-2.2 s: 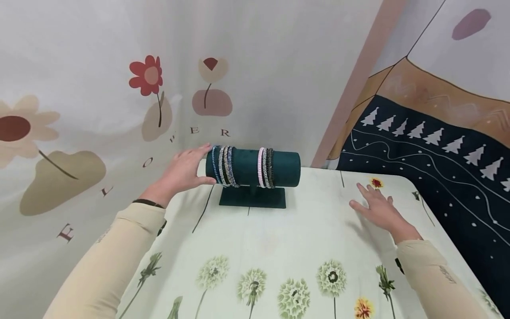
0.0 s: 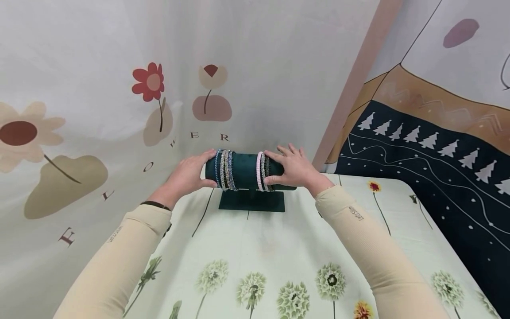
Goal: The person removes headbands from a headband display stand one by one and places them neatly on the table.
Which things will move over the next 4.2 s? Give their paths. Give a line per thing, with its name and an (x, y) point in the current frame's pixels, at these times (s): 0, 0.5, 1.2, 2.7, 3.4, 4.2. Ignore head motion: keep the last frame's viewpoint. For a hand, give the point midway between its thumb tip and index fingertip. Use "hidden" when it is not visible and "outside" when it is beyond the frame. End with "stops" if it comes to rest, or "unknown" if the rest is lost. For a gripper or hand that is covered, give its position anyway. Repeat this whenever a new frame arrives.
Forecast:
dark beaded headband: (268, 170) (269, 170) (271, 169) (282, 171) (287, 170) (291, 169)

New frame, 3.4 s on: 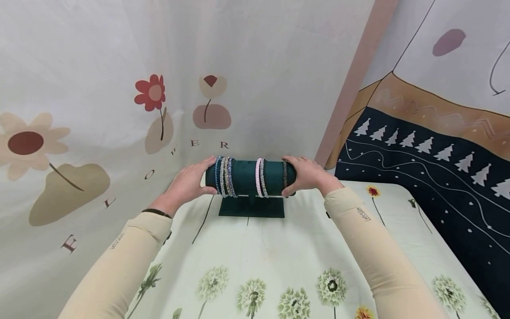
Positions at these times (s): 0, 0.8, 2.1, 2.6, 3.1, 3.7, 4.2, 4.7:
dark beaded headband: (285, 175) (290, 175) (303, 175) (309, 188) (316, 195) (318, 195) (320, 200) (326, 200)
right hand: (275, 175) (279, 175) (292, 173) (298, 178) (312, 190) (327, 206) (335, 208) (334, 197)

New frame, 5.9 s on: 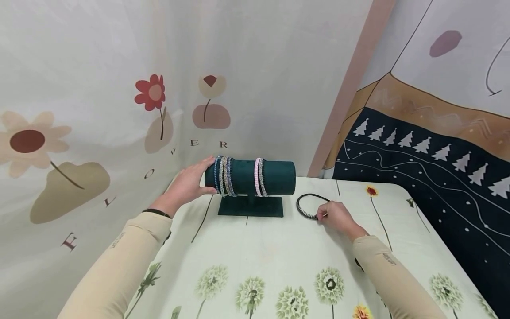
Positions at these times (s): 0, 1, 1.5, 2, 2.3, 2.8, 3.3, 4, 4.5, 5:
right hand: (313, 222) (312, 197) (311, 184) (304, 168) (294, 161) (266, 163) (253, 174) (256, 173) stops

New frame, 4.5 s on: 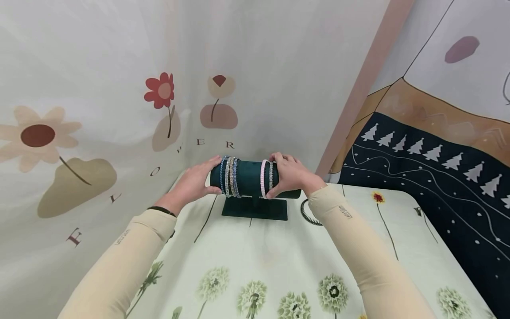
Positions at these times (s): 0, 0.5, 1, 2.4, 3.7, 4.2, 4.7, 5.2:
silver rhinestone headband: (271, 178) (274, 178) (282, 178) (307, 182) (340, 196) (341, 199) (347, 204) (350, 209)
right hand: (261, 177) (264, 177) (271, 178) (296, 179) (330, 190) (334, 199) (342, 202) (342, 206)

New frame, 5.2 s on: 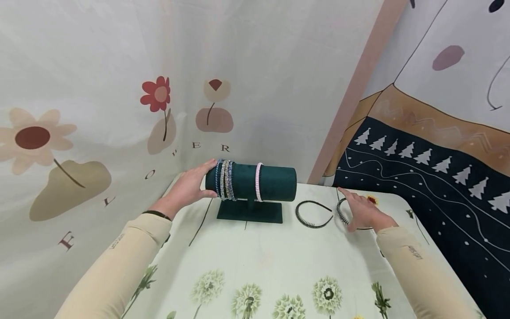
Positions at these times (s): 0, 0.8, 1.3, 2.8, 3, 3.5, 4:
right hand: (336, 209) (333, 214) (332, 215) (342, 217) (349, 219) (351, 212) (329, 175)

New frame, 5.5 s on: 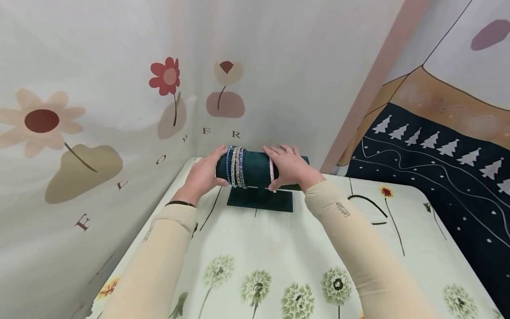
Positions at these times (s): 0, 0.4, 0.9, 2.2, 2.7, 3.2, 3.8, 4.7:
pink headband: (271, 169) (271, 169) (278, 169) (299, 168) (301, 167) (301, 168) (303, 168) (352, 173)
right hand: (259, 167) (260, 167) (268, 167) (285, 167) (288, 162) (288, 164) (289, 163) (344, 172)

